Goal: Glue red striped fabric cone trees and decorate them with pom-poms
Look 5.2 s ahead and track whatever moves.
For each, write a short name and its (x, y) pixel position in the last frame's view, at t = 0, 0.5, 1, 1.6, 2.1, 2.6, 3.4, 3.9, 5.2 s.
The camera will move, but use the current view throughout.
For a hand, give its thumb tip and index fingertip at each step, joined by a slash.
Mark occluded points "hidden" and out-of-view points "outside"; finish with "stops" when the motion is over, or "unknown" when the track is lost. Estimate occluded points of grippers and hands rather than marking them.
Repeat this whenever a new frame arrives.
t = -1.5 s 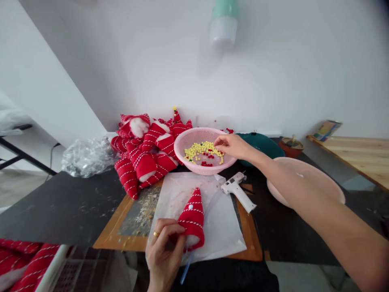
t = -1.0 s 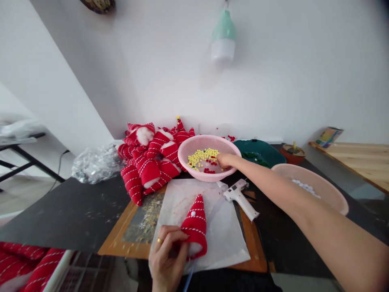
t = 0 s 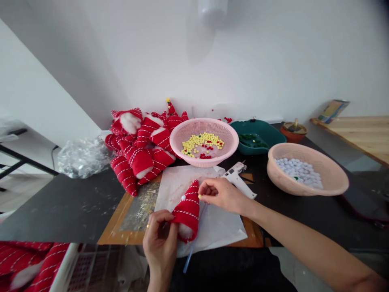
yellow pom-pom: hidden hidden (195, 180) (193, 188) stops
left hand: (172, 219)/(172, 221) (174, 219)/(174, 222) (177, 221)/(180, 225) (177, 222)/(180, 226) (178, 222)/(180, 225) (177, 221)/(180, 225) (178, 221)/(181, 224) (178, 222)/(181, 225) (179, 223)/(183, 227)
right hand: (200, 199)/(199, 197) (199, 201)/(196, 203) (197, 179)/(189, 176) (198, 185)/(186, 182) (237, 132)/(233, 132) unknown

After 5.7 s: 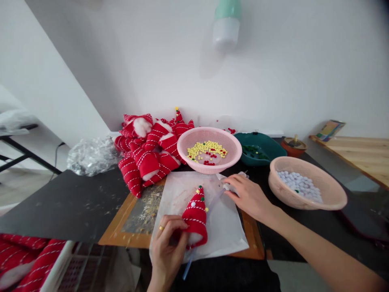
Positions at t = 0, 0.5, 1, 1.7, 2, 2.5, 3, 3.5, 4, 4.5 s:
white hot glue gun: (234, 182) (234, 182) (239, 187) (243, 201) (233, 206) (227, 206) (228, 206) (235, 202) stops
yellow pom-pom: (198, 191) (199, 191) (200, 194) (205, 196) hidden hidden hidden hidden (204, 194) (204, 194)
left hand: (183, 226)/(185, 229) (183, 224)/(183, 221) (175, 229)/(185, 226) (188, 232)/(194, 229) (188, 232)/(194, 229) (188, 231)/(193, 229) (188, 231)/(193, 229) (187, 232)/(192, 228) (186, 232)/(190, 227) (185, 233)/(189, 227)
right hand: (227, 192)/(221, 184) (235, 177)/(232, 167) (244, 199)/(244, 190) (240, 203)/(232, 210) (226, 212)/(229, 225) (221, 212)/(229, 230) (223, 212)/(231, 230) (230, 208)/(229, 221) (230, 203)/(230, 216) (229, 204)/(230, 218)

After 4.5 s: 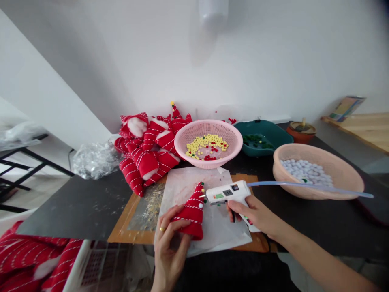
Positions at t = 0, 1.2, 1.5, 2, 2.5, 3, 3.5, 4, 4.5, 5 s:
red striped fabric cone tree: (192, 213) (192, 214) (191, 214) (191, 214) (189, 215) (190, 214) (191, 216) (189, 222) (190, 222) (190, 219)
white hot glue gun: (232, 196) (230, 198) (239, 191) (233, 185) (228, 210) stops
left hand: (185, 229)/(188, 224) (186, 229)/(189, 224) (186, 229)/(189, 224) (184, 229)/(187, 225) (183, 228)/(181, 219) (184, 227)/(182, 216) (185, 228)/(184, 219) (186, 229)/(185, 220) (186, 228)/(186, 220) (186, 234)/(186, 224)
right hand: (227, 200)/(230, 213) (225, 204)/(232, 220) (234, 193)/(233, 207) (233, 193)/(228, 186) (260, 185)/(247, 192) (209, 138)/(207, 140) (199, 152)/(200, 153) (187, 203)/(186, 205) (190, 203)/(188, 206) (209, 148)/(212, 150)

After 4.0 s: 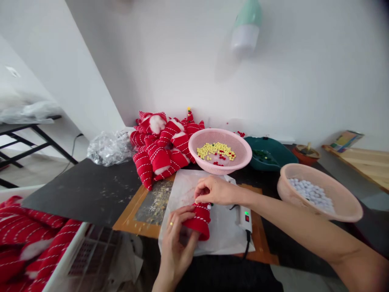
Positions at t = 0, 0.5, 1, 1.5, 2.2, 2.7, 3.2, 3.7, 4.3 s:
left hand: (194, 226)/(196, 217) (194, 226)/(196, 217) (193, 232)/(196, 221) (194, 236)/(196, 223) (193, 226)/(196, 218) (194, 227)/(196, 219) (192, 224)/(194, 215) stops
right hand: (199, 201)/(197, 203) (201, 202)/(199, 204) (220, 155)/(223, 157) unknown

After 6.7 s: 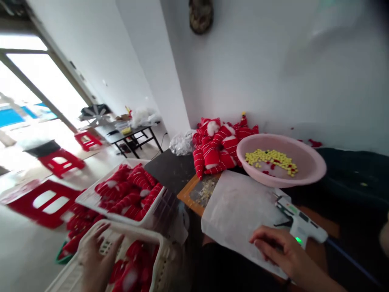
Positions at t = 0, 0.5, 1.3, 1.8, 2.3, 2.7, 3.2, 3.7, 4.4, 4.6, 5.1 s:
red striped fabric cone tree: (198, 162) (197, 157) (233, 203) (234, 204) (234, 202) (231, 205) (236, 206) (239, 206) stops
white hot glue gun: (301, 225) (301, 225) (303, 226) (307, 231) (306, 235) (288, 246) (298, 251) (284, 248) (278, 246) (278, 247) (285, 245)
left hand: (125, 232)/(110, 225) (198, 160)/(195, 157) (221, 195)/(242, 193) (226, 219)/(238, 218) (222, 213)/(235, 212) (216, 209)/(224, 212) (223, 214)/(231, 216) (228, 215)/(237, 219) stops
right hand: (253, 240)/(251, 250) (250, 238)/(247, 242) (293, 239)/(302, 229) (300, 245)/(310, 244) (301, 248)/(317, 248) (295, 267)/(315, 253) (280, 252)/(274, 246) (271, 249)/(266, 251) (267, 249)/(262, 249) (266, 248)/(262, 247) (271, 247)/(269, 255)

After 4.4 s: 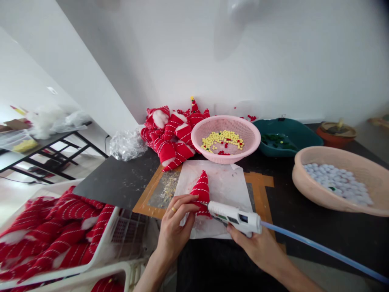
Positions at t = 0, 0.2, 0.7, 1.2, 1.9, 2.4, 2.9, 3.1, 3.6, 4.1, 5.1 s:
white hot glue gun: (238, 218) (238, 218) (242, 215) (234, 202) (232, 201) (242, 194) (230, 192) (230, 192) (240, 189) (252, 159) (228, 176)
left hand: (192, 210)/(200, 211) (191, 210)/(200, 210) (191, 210)/(199, 211) (191, 210)/(199, 210) (188, 210)/(195, 193) (187, 212)/(197, 195) (188, 214)/(197, 198) (187, 213)/(198, 198) (187, 211)/(196, 196) (183, 195)/(187, 183) (197, 185)/(197, 175)
right hand: (229, 226)/(227, 227) (229, 225)/(227, 224) (232, 223)/(233, 229) (227, 209)/(227, 213) (226, 208)/(223, 205) (231, 201)/(235, 211) (224, 200)/(225, 206) (224, 200)/(223, 205) (230, 195)/(233, 206) (234, 172)/(234, 180) (223, 188)/(220, 187)

